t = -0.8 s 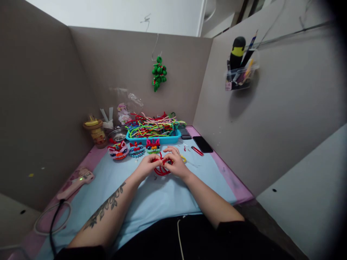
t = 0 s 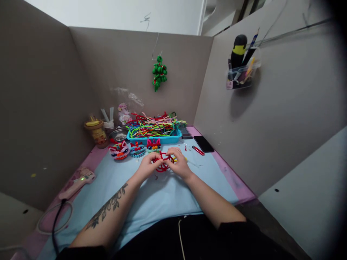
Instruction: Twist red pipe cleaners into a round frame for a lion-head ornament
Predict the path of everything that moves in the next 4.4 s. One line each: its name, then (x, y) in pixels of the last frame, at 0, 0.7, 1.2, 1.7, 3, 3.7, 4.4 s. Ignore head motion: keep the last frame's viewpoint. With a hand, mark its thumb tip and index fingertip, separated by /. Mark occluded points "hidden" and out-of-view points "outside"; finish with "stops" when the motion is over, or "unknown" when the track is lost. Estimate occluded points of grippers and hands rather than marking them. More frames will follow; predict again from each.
left hand: (164, 160)/(161, 163) (163, 161)/(162, 162) (162, 160)/(163, 157) (158, 157)/(159, 162) (158, 158)/(159, 157) (155, 155)/(156, 153) (157, 157)/(159, 155)

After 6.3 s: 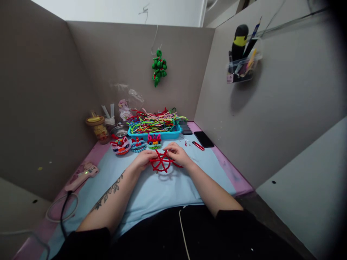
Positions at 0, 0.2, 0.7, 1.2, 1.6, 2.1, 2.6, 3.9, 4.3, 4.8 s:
red pipe cleaner frame: (161, 161) (161, 161) (157, 152) (157, 152) (162, 160) stops
left hand: (158, 156)/(158, 157) (159, 156)/(158, 157) (154, 149)/(153, 150) (153, 147)/(152, 147) (158, 152)/(160, 151) (159, 154)/(162, 151) (160, 157)/(164, 154) (161, 157)/(164, 154) stops
right hand: (167, 153)/(163, 149) (168, 152)/(165, 152) (170, 148)/(168, 142) (171, 148)/(169, 147) (165, 153)/(163, 151) (165, 153)/(163, 155) (164, 153)/(164, 157) (163, 155)/(162, 156) (164, 156)/(163, 157) (165, 153)/(163, 153)

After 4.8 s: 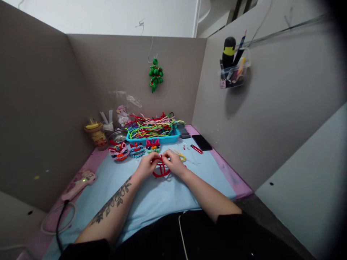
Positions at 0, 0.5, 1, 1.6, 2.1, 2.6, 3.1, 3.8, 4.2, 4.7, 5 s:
red pipe cleaner frame: (161, 168) (161, 167) (162, 168) (162, 168) (161, 164) (164, 158) (165, 158) (159, 158) (162, 165) stops
right hand: (164, 158)/(162, 158) (162, 160)/(158, 159) (165, 159)/(162, 161) (164, 159)/(162, 161) (166, 155)/(163, 153) (169, 154)/(168, 154) (168, 153)/(169, 155) (166, 157)/(164, 152) (164, 160)/(164, 158) stops

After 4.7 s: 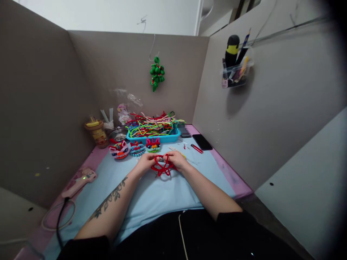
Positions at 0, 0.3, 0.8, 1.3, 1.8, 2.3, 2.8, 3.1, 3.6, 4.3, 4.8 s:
red pipe cleaner frame: (163, 166) (163, 165) (166, 159) (153, 164) (154, 165) (156, 159) (155, 157) (156, 158) (157, 161) (158, 168) (156, 168)
left hand: (161, 159)/(161, 158) (161, 158)/(162, 158) (159, 155)/(160, 153) (146, 158)/(146, 159) (138, 164)/(144, 159) (147, 162)/(151, 162) (145, 157)/(147, 156) (147, 159)/(149, 158) (146, 158)/(149, 158) (149, 168)/(156, 153) (149, 160)/(151, 161)
right hand: (163, 157)/(164, 159) (164, 156)/(165, 157) (168, 152)/(171, 154) (166, 164)/(164, 159) (172, 156)/(168, 156) (167, 160)/(163, 161) (168, 158)/(166, 153) (167, 156)/(164, 150) (168, 157)/(164, 157) (165, 159)/(161, 159) (165, 158)/(161, 160)

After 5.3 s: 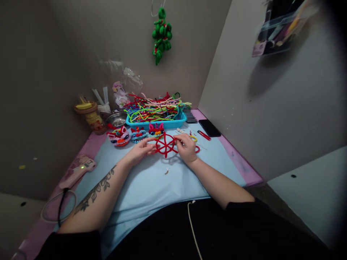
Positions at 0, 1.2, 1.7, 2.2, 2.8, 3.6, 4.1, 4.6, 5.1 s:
red pipe cleaner frame: (165, 144) (156, 140) (157, 139) (155, 136) (153, 132) (151, 134) (156, 141) (157, 138) (151, 134)
left hand: (154, 145)/(156, 140) (149, 143)/(147, 139) (149, 143)/(147, 139) (148, 140)/(144, 136) (148, 138)/(143, 135) (145, 138)/(143, 135) (147, 140)/(148, 136) (152, 143)/(152, 140) (146, 138)/(146, 139)

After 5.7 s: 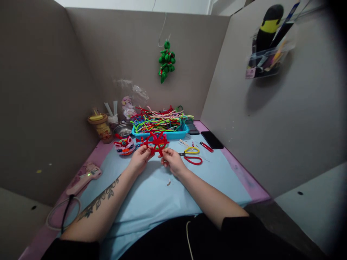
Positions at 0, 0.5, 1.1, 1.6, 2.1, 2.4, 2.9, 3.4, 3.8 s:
red pipe cleaner frame: (157, 144) (160, 147) (160, 147) (156, 144) (158, 144) (160, 145) (152, 144) (155, 151) (165, 153)
left hand: (152, 149)/(151, 149) (154, 151)/(154, 152) (155, 150)/(155, 153) (152, 147)/(151, 150) (154, 149)/(155, 151) (155, 150)/(156, 152) (157, 151)/(154, 155) (164, 163)/(166, 161) (151, 149)/(151, 143)
right hand: (161, 153)/(162, 153) (161, 158)/(163, 158) (162, 158)/(163, 158) (163, 156)/(164, 155) (162, 155)/(160, 153) (162, 156)/(160, 156) (166, 152)/(163, 153) (160, 151)/(159, 149) (170, 146)/(169, 150)

